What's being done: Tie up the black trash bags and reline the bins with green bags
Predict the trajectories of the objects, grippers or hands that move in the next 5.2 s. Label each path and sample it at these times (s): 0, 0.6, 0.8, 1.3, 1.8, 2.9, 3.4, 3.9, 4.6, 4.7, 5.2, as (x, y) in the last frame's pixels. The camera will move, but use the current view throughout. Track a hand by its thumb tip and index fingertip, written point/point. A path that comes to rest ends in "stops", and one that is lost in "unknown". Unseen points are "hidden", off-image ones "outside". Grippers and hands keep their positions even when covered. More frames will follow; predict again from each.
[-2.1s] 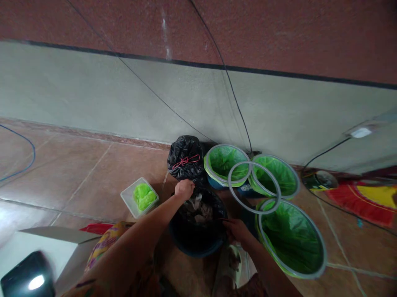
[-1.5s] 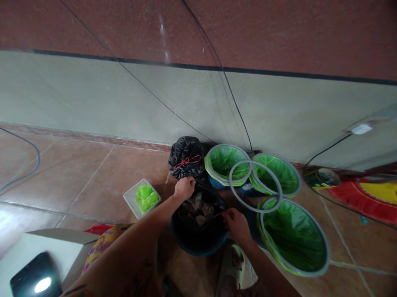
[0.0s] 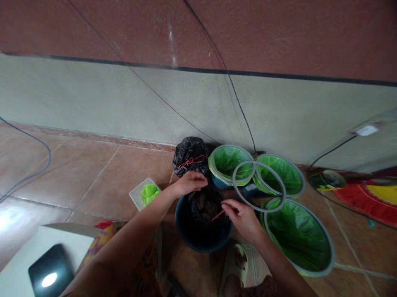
black trash bag with red drawstring: (204, 206) (205, 213) (204, 212) (205, 222) (203, 216) (203, 218) (204, 225) (203, 222) (202, 217) stops
left hand: (209, 185)/(207, 188) (216, 201)/(216, 203) (218, 197)/(219, 199) (220, 203)/(222, 209) (209, 189)/(208, 197) (213, 194)/(213, 202) (217, 220)/(223, 228) (220, 206)/(218, 215) (209, 194)/(208, 203) (210, 194)/(210, 204) (214, 200)/(214, 204)
right hand: (224, 205)/(221, 205) (224, 203)/(220, 205) (220, 205)/(217, 198) (221, 197)/(218, 209) (241, 191)/(238, 192) (225, 202)/(218, 211) (236, 185)/(235, 182) unknown

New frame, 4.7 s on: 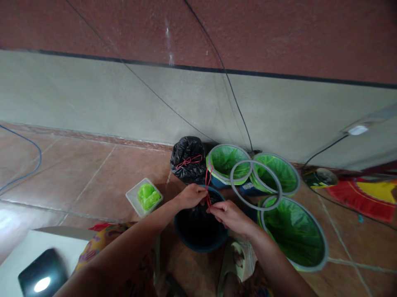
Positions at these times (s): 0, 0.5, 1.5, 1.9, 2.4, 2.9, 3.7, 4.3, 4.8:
left hand: (209, 194)/(208, 204) (213, 200)/(212, 205) (217, 208)/(218, 215) (211, 192)/(212, 197) (202, 188)/(204, 191) (209, 207)/(208, 215) (212, 199)/(207, 207) (206, 205)/(210, 206) (209, 198)/(214, 200)
right hand: (208, 209)/(209, 218) (215, 202)/(211, 200) (218, 193)/(218, 190) (229, 198)/(229, 194) (231, 197)/(229, 195) (215, 201)/(211, 197) (213, 202)/(212, 212) (217, 211)/(214, 211) (211, 202)/(206, 201)

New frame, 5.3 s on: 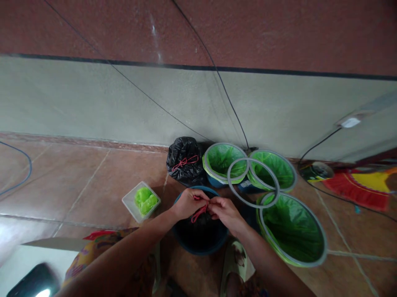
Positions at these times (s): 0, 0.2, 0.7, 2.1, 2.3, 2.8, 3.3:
black trash bag with red drawstring: (200, 224) (200, 224) (201, 223) (200, 223) (198, 227) (164, 188) (138, 150)
left hand: (208, 203)/(209, 205) (207, 203)/(207, 206) (207, 205)/(202, 205) (189, 237)/(195, 213) (192, 226)/(197, 215) (149, 160)/(151, 148) unknown
right hand: (208, 206)/(207, 207) (212, 206)/(209, 206) (217, 207)/(215, 209) (196, 220)/(194, 224) (203, 213)/(198, 214) (163, 151)/(169, 142) (149, 138)/(147, 135)

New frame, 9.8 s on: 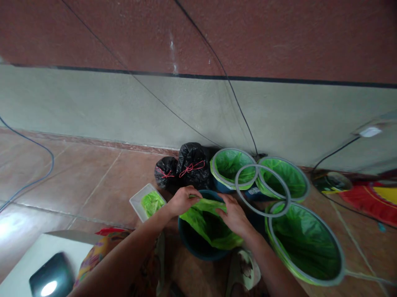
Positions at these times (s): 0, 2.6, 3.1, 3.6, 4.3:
left hand: (198, 199)/(202, 201) (174, 202)/(169, 199) (188, 204)/(185, 209) (184, 205)/(187, 203) (189, 192)/(190, 194)
right hand: (219, 209)/(216, 195) (247, 218)/(245, 213) (227, 203)/(225, 205) (224, 200)/(223, 204) (225, 193)/(226, 197)

